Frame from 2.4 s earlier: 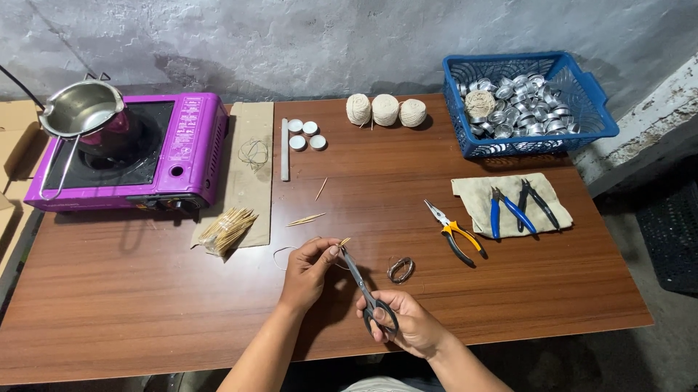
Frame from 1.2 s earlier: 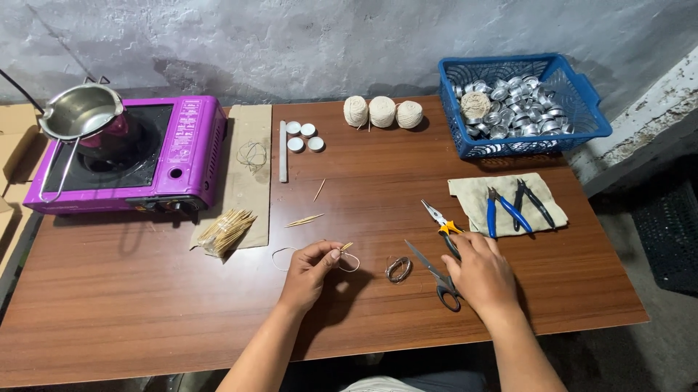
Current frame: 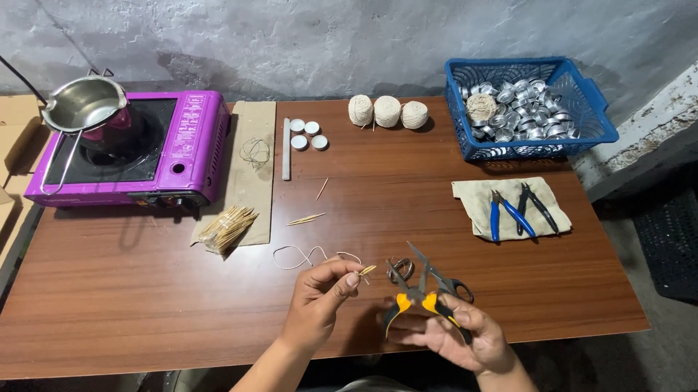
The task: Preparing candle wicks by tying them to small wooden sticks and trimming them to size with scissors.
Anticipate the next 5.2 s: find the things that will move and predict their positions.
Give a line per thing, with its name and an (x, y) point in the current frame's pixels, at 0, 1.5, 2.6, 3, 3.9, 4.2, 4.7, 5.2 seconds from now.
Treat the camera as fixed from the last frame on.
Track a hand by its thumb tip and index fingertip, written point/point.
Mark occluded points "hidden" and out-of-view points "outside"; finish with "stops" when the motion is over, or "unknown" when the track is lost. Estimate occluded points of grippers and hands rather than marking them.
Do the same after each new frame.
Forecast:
yellow and black long-nose pliers: (417, 298) (411, 318) (407, 315) (420, 320) (417, 326) (413, 330) (399, 355) (396, 373)
wooden toothpicks with a short wick attached: (364, 272) (366, 281) (362, 281) (365, 292) (373, 299) (375, 303) (380, 320) (372, 335)
left hand: (355, 278)/(365, 272) (356, 285)/(366, 279) (354, 286)/(361, 279) (355, 297)/(366, 296) (365, 301)/(373, 301) (371, 304)/(377, 308) (378, 315)/(383, 319) (374, 323)/(373, 331)
right hand: (454, 317)/(408, 303) (436, 334)/(428, 344) (420, 325)/(393, 304) (417, 332)/(414, 316) (416, 336)/(411, 321) (415, 334)/(396, 337) (406, 342)/(389, 370) (399, 353)/(388, 388)

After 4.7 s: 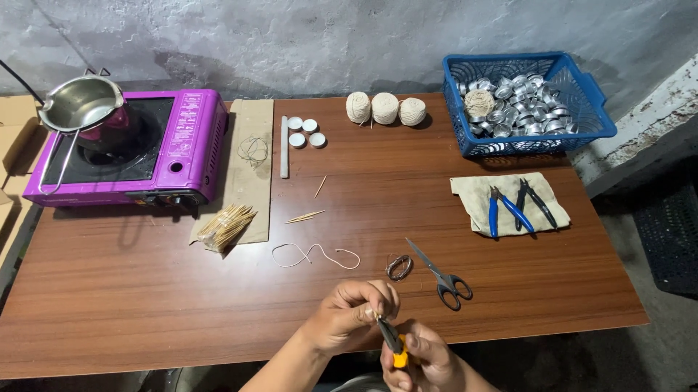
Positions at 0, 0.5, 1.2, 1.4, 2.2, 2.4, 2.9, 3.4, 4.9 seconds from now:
yellow and black long-nose pliers: (398, 351) (395, 369) (392, 349) (391, 330) (397, 313) (401, 315) (396, 328) (388, 345) (398, 330)
wooden toothpicks with a short wick attached: (378, 316) (370, 331) hidden hidden (365, 288) (367, 294) (373, 303) (374, 321) (381, 313)
left hand: (377, 312)/(382, 316) (372, 319)/(372, 327) (344, 323)/(353, 329) (345, 316)/(348, 312) (358, 298)/(355, 300) (357, 307)/(361, 305) (376, 312)/(380, 301) (385, 324)/(388, 322) (386, 309)/(391, 310)
right hand: (405, 338)/(388, 366) (398, 349)/(387, 384) (394, 342)/(388, 364) (391, 325)/(385, 343) (396, 317)/(383, 312) (399, 320)/(386, 313) (399, 331)/(383, 339) (393, 343)/(376, 353) (399, 333)/(383, 339)

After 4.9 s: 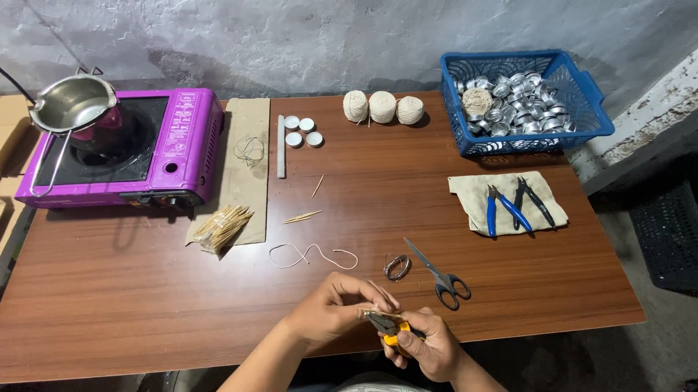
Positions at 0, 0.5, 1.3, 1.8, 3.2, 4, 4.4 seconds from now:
yellow and black long-nose pliers: (395, 331) (395, 328) (413, 309) (467, 252) stops
wooden toothpicks with a short wick attached: (378, 314) (371, 300) (359, 280) stops
left hand: (383, 309)/(388, 311) (369, 310)/(372, 299) (344, 288)/(347, 281) (347, 294)/(348, 286) (354, 279)/(356, 277) (352, 286)/(357, 283) (352, 284)/(356, 279)
right hand: (397, 334)/(381, 340) (396, 332)/(384, 339) (417, 317)/(398, 298) (461, 263)/(463, 239) (368, 274)/(376, 275) (373, 283)/(368, 277) (371, 282)/(367, 280)

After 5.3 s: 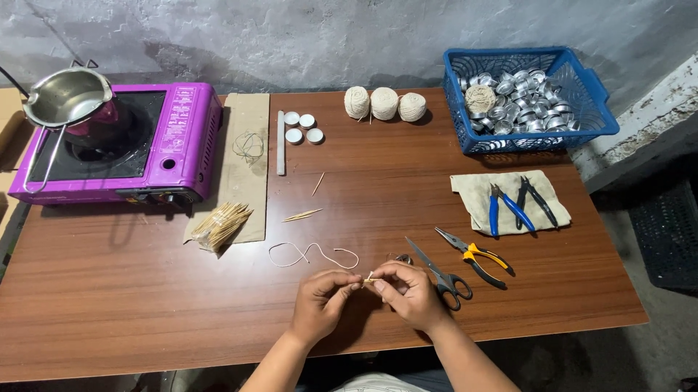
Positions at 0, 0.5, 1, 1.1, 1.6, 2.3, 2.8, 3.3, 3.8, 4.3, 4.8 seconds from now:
wooden toothpicks with a short wick attached: (368, 281) (365, 280) (366, 276) (366, 274) (370, 275) (370, 247) (370, 245) (369, 245) (368, 245) (353, 227) (343, 223)
small aluminium tealight cup: hidden hidden hidden hidden hidden hidden hidden hidden (485, 101) (385, 159) (360, 176)
left hand: (356, 285)/(360, 283) (355, 283)/(358, 279) (358, 286)/(358, 270) (356, 283)/(356, 269) (356, 279)/(356, 276) (362, 256)/(362, 259) (363, 254)/(361, 257) (362, 253)/(361, 256) (361, 253)/(361, 255) (349, 239)/(352, 240) (339, 236)/(341, 235)
right hand: (376, 284)/(371, 280) (369, 283)/(369, 280) (378, 275)/(375, 277) (378, 273)/(376, 275) (379, 270)/(379, 274) (474, 172)/(471, 167) (499, 116)/(498, 114) (483, 118)/(476, 114) (491, 109)/(488, 101) (389, 155)/(386, 150) (369, 176)/(364, 161)

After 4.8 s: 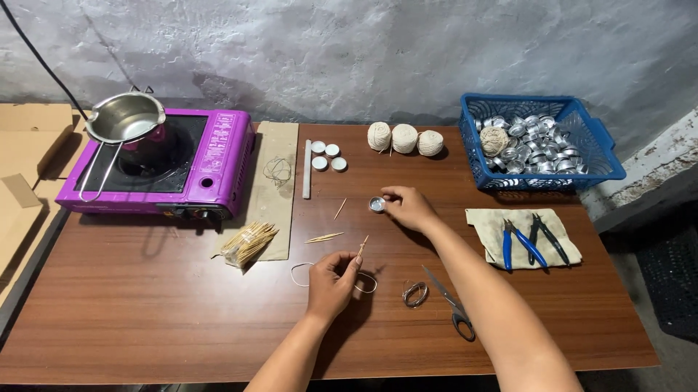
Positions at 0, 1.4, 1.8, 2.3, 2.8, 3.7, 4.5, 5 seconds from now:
wooden toothpicks with a short wick attached: (362, 247) (359, 226) (367, 201) (365, 201) (359, 194) (354, 183) stops
small aluminium tealight cup: (377, 205) (365, 200) (365, 200) (364, 201) (359, 192) (354, 183) stops
left hand: (358, 259)/(359, 259) (360, 250)/(356, 240) (367, 257)/(364, 251) (366, 257)/(364, 252) (366, 258)/(364, 253) (364, 258)/(362, 253) (364, 258)/(361, 253) (314, 244)/(314, 243)
right hand: (385, 204)/(381, 190) (362, 240)/(366, 228) (368, 213)/(373, 208) (362, 214)/(380, 194) (355, 202)/(369, 184) (352, 193)/(361, 181) (350, 200)/(361, 184) (370, 269)/(367, 263)

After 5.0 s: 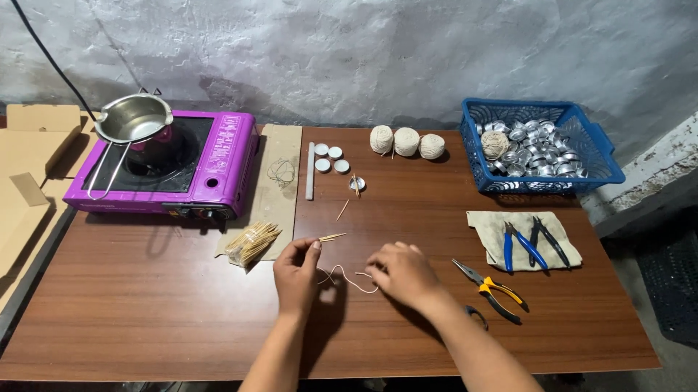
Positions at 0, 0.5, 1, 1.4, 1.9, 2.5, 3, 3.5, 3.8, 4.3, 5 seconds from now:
black-handled scissors: (472, 313) (472, 313) (472, 313) (472, 313) (465, 300) (412, 277) (412, 281) (411, 282) (413, 278) (397, 317) (396, 315)
length of white wick string: (339, 272) (358, 274) (374, 267) (365, 269) (373, 276) (375, 283) (377, 287) (374, 284) (373, 279) (332, 272) (328, 272)
left hand: (317, 244)/(317, 243) (338, 268)/(340, 258) (364, 253)/(370, 246) (358, 262)/(359, 250) (368, 271)/(367, 269) (375, 279)/(375, 273) (377, 287)/(374, 279) (379, 289)/(379, 277) (376, 281)/(377, 278) (368, 273)/(371, 273) (367, 273)/(361, 273)
right hand: (372, 270)/(369, 264) (366, 274)/(371, 274) (369, 257)/(370, 251) (439, 272)/(436, 263) (468, 319)/(462, 292) (384, 292)/(389, 267) (383, 291)/(389, 278) (386, 288)/(391, 278) (385, 287)/(392, 272) (373, 332)/(378, 319) (373, 331)/(372, 316)

